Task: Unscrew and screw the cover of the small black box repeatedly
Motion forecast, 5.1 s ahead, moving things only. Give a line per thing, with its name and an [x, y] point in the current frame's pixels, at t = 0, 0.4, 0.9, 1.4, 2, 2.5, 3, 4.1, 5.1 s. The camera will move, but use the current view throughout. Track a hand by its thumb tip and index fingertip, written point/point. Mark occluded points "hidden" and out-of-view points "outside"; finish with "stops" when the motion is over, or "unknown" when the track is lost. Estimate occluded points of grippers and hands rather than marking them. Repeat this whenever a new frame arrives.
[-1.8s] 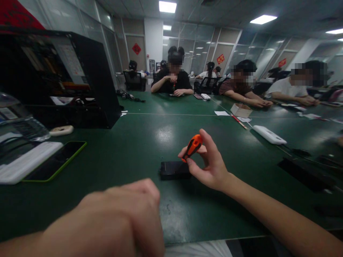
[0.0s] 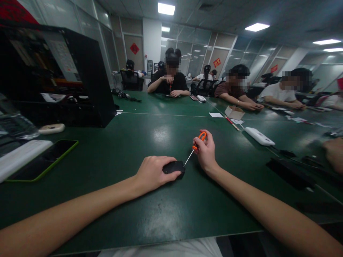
orange and black screwdriver: [197, 146] [196, 150] [192, 151] [192, 152] [188, 154] [183, 157] [185, 155] [180, 158] [183, 156]
small black box with green circuit board: [175, 171] [175, 170] [174, 171] [174, 172] [172, 172] [169, 172] stops
flat black box cover: [175, 166] [174, 166] [174, 166] [173, 167] [172, 166] [169, 167] stops
left hand: [179, 172]/[177, 162] [179, 171]/[177, 160] [179, 171]/[177, 160] [176, 171]/[177, 160] [172, 172]/[174, 159] [161, 173]/[164, 163] stops
right hand: [196, 137]/[201, 131] [194, 139]/[201, 139] [189, 138]/[192, 141] [190, 140]/[196, 151] [185, 143]/[192, 154] [181, 160]/[186, 157] [183, 158]/[188, 154] [180, 162]/[178, 160] [174, 177]/[172, 163]

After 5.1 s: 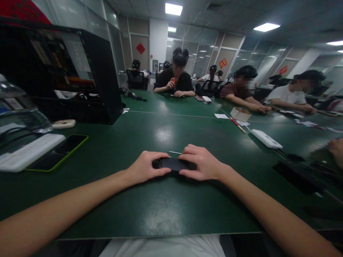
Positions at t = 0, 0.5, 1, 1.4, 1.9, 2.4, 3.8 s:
small black box with green circuit board: [175, 168] [175, 168] [173, 167] [172, 168] [246, 132] [254, 144] [253, 144]
flat black box cover: [175, 163] [175, 164] [173, 155] [162, 144] [164, 145] [165, 145] [253, 139]
left hand: [169, 169]/[171, 159] [169, 171]/[171, 159] [166, 155]/[167, 153] [156, 139]/[156, 148] [159, 143]/[159, 148] [161, 144]/[162, 149] [167, 160]/[173, 161]
right hand: [180, 174]/[179, 161] [179, 173]/[179, 161] [180, 169]/[176, 152] [171, 177]/[167, 160] [243, 132]/[249, 126] [254, 132]/[258, 132] [253, 141]/[256, 140]

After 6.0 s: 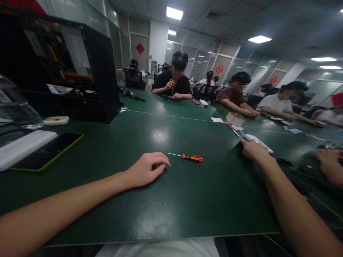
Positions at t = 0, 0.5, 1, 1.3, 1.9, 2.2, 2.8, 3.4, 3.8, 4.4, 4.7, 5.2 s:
orange and black screwdriver: [187, 157] [187, 157] [187, 157] [187, 157] [187, 157] [187, 157] [187, 157] [187, 157] [187, 157] [188, 155] [189, 149] [196, 152]
flat black box cover: [242, 143] [250, 146] stops
small black box with cover: [294, 180] [294, 180] [272, 178] [199, 179] [180, 173] [182, 174] [181, 175] [170, 150] [169, 153] [164, 146] [161, 142] [162, 142]
left hand: [165, 165]/[171, 168] [165, 165]/[171, 167] [165, 165]/[171, 167] [168, 169]/[172, 164] [170, 182]/[176, 168] [170, 182]/[177, 169] [172, 184]/[175, 168] [177, 169]/[174, 153] [176, 171]/[173, 155] [174, 161]/[169, 153] [170, 154]/[165, 150] [171, 154]/[165, 149]
right hand: [239, 148]/[242, 143] [266, 149]/[271, 153] [275, 183]/[282, 185] [214, 190]/[213, 183] [193, 185]/[183, 169] [191, 176]/[179, 174] [187, 176]/[177, 171] [172, 165]/[165, 154] [172, 166]/[166, 158] [180, 157]/[182, 151] [190, 151]/[192, 150] [198, 155]/[202, 152]

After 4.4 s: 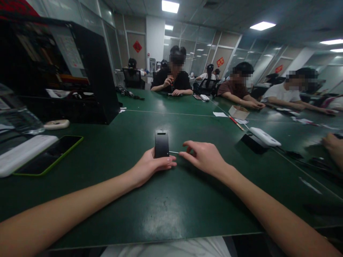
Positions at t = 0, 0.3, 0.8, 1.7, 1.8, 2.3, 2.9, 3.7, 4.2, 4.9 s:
orange and black screwdriver: [189, 153] [189, 147] [194, 149] [184, 160] [183, 162] [188, 155] [190, 152] [196, 145] [191, 147] [191, 151]
left hand: [175, 160]/[170, 151] [170, 153]/[165, 149] [171, 153]/[166, 148] [171, 153]/[165, 148] [171, 152]/[165, 148] [170, 151]/[164, 147] [171, 154]/[165, 149] [172, 155]/[166, 150] [172, 156]/[167, 151] [171, 156]/[165, 153]
right hand: [181, 155]/[183, 149] [191, 149]/[193, 147] [199, 153]/[202, 149] [193, 175]/[187, 177] [192, 179]/[185, 182] [195, 161]/[189, 159] [193, 157]/[194, 145] [199, 149]/[209, 135] [195, 151]/[200, 142] [193, 156]/[199, 141]

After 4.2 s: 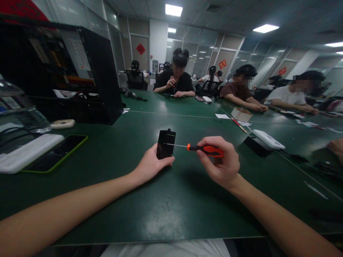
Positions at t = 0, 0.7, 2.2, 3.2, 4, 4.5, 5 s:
left hand: [175, 157]/[169, 152] [174, 157]/[168, 154] [170, 149]/[164, 150] [171, 153]/[167, 149] [172, 153]/[167, 150] [169, 147]/[168, 153] [164, 143]/[166, 152]
right hand: [199, 152]/[204, 143] [196, 157]/[203, 142] [193, 150]/[189, 146] [188, 153]/[190, 153] [186, 156]/[190, 153] [187, 155]/[188, 151] [187, 154]/[188, 149]

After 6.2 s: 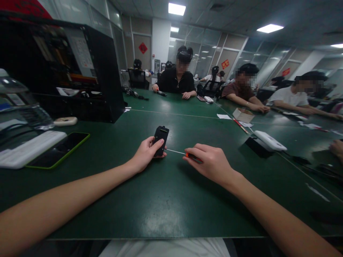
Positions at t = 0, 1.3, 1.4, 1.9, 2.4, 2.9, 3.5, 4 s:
orange and black screwdriver: [190, 156] [188, 157] [189, 155] [191, 154] [189, 162] [188, 163] [187, 166] [182, 170]
small black box with cover: [160, 141] [161, 142] [161, 141] [157, 146] [158, 157] [156, 160] stops
left hand: [166, 139]/[163, 142] [165, 139]/[163, 142] [163, 139]/[162, 140] [160, 141]/[158, 134] [159, 146]/[159, 153] [157, 143]/[157, 152] [161, 150]/[159, 156] [160, 150]/[159, 156]
right hand: [186, 158]/[186, 153] [185, 158]/[186, 155] [185, 156]/[186, 153] [187, 155]/[186, 152] [187, 162]/[186, 160] [186, 163]/[186, 161] [186, 164]/[186, 163] [185, 174]/[178, 167]

